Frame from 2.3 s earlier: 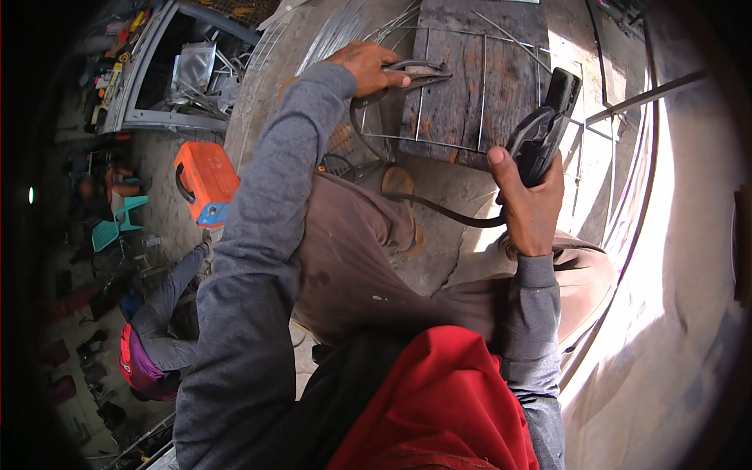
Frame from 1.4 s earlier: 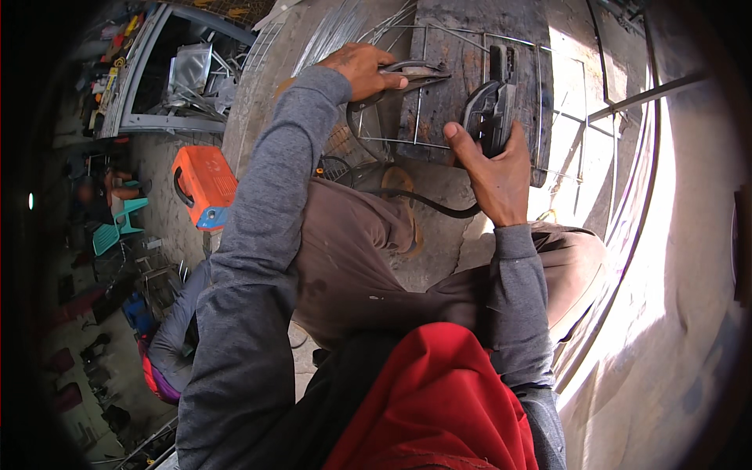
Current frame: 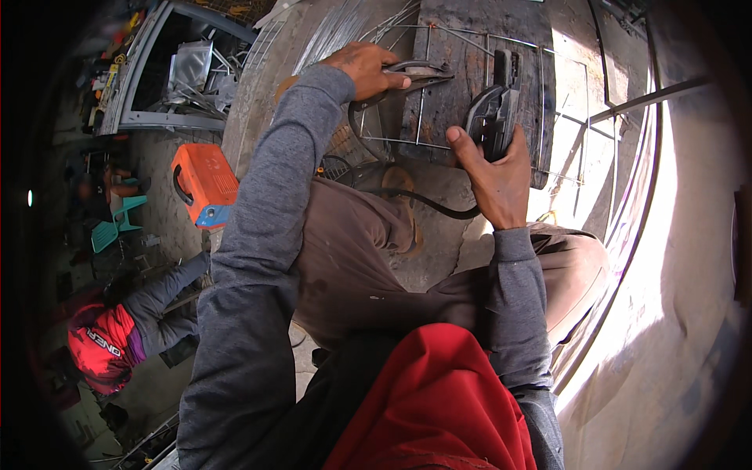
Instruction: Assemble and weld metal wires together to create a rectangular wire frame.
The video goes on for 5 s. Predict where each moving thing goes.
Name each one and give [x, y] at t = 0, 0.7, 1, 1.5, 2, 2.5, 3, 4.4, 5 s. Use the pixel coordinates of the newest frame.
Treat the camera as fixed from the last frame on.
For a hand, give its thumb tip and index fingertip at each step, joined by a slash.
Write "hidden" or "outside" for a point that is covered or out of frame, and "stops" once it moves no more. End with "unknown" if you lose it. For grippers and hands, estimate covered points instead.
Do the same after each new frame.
black electrode holder with welding rod: [497, 112] [504, 114] [507, 112] [470, 118] [468, 120] [524, 121] [519, 114] [492, 112] [494, 113]
left hand: [411, 86]/[390, 61] [411, 85]/[391, 62] [411, 85]/[389, 61] [411, 85]/[390, 63] [411, 85]/[391, 64] [402, 77]/[396, 66] [388, 79]/[392, 74] stops
right hand: [454, 132]/[487, 134] [463, 130]/[485, 141] [466, 130]/[488, 139] [433, 158]/[487, 139] [436, 159]/[484, 146] [516, 117]/[507, 132] [468, 134]/[498, 138] [446, 139]/[497, 135] [447, 140]/[497, 133]

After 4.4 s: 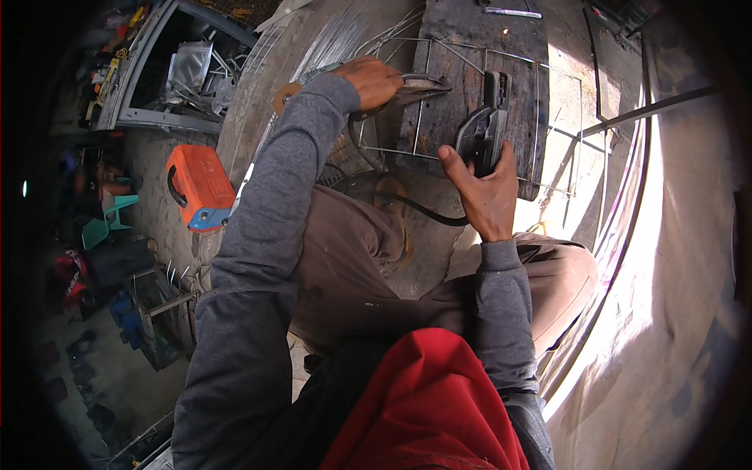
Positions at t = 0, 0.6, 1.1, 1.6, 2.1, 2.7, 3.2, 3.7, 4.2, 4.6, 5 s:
black electrode holder with welding rod: [488, 126] [490, 127] [494, 128] [493, 126] [505, 255] [480, 301] [470, 297] [470, 294] [472, 292] [478, 296] [470, 292]
left hand: [382, 91]/[390, 85] [385, 90]/[391, 85] [382, 92]/[389, 87] [382, 91]/[390, 85] [381, 90]/[389, 84] [388, 74]/[384, 72] [395, 70]/[388, 70] [396, 70]/[392, 68] [397, 76]/[394, 73] [392, 75]/[388, 71] [397, 71]/[389, 72]
right hand: [444, 151]/[491, 148] [444, 152]/[491, 146] [447, 151]/[490, 148] [448, 150]/[493, 148] [449, 284]/[491, 259] [430, 325]/[471, 305] [423, 321]/[467, 306] stops

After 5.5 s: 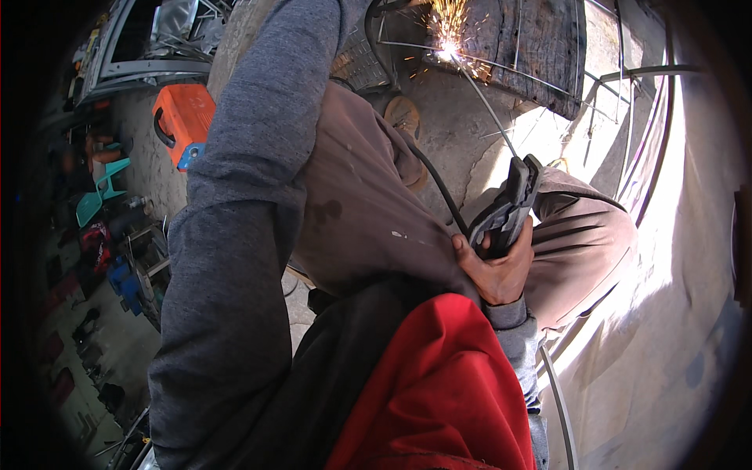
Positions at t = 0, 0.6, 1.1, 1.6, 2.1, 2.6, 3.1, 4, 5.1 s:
black electrode holder with welding rod: [508, 209] [506, 211] [503, 207] [504, 208] [537, 196] [484, 214] [534, 198] [554, 240] [553, 222]
metal ground clamp: hidden hidden hidden hidden [400, 0] outside outside outside outside
right hand: [451, 241]/[502, 226] [452, 241]/[502, 226] [450, 240]/[499, 226] [450, 239]/[499, 225] [507, 227]/[512, 208] [449, 238]/[490, 215] [559, 193]/[519, 192] [503, 233]/[548, 223] [501, 220]/[547, 212]

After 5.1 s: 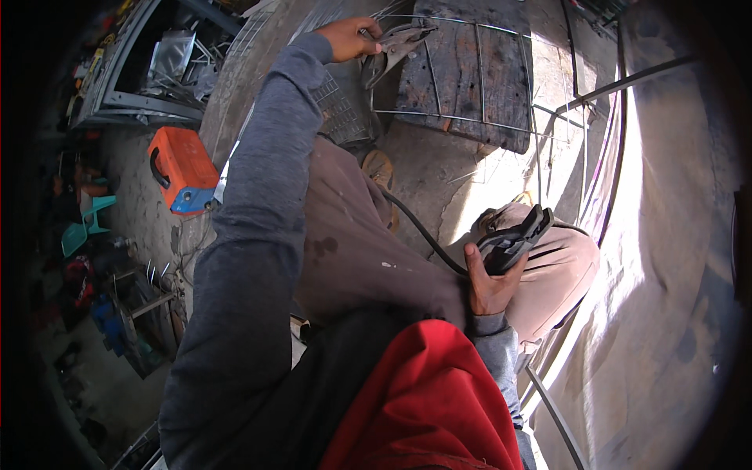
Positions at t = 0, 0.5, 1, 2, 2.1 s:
black electrode holder with welding rod: [513, 242] [513, 242] [506, 240] [533, 228] [529, 226]
metal ground clamp: [401, 42] [393, 41] [313, 67] [242, 98] [242, 98]
left hand: [378, 50]/[375, 37] [370, 54]/[368, 40] [311, 79]/[303, 80] [338, 66]/[316, 52] [331, 69]/[316, 57]
right hand: [467, 246]/[508, 235] [467, 246]/[506, 232] [463, 245]/[499, 235] [494, 230]/[526, 217] [490, 230]/[522, 216]

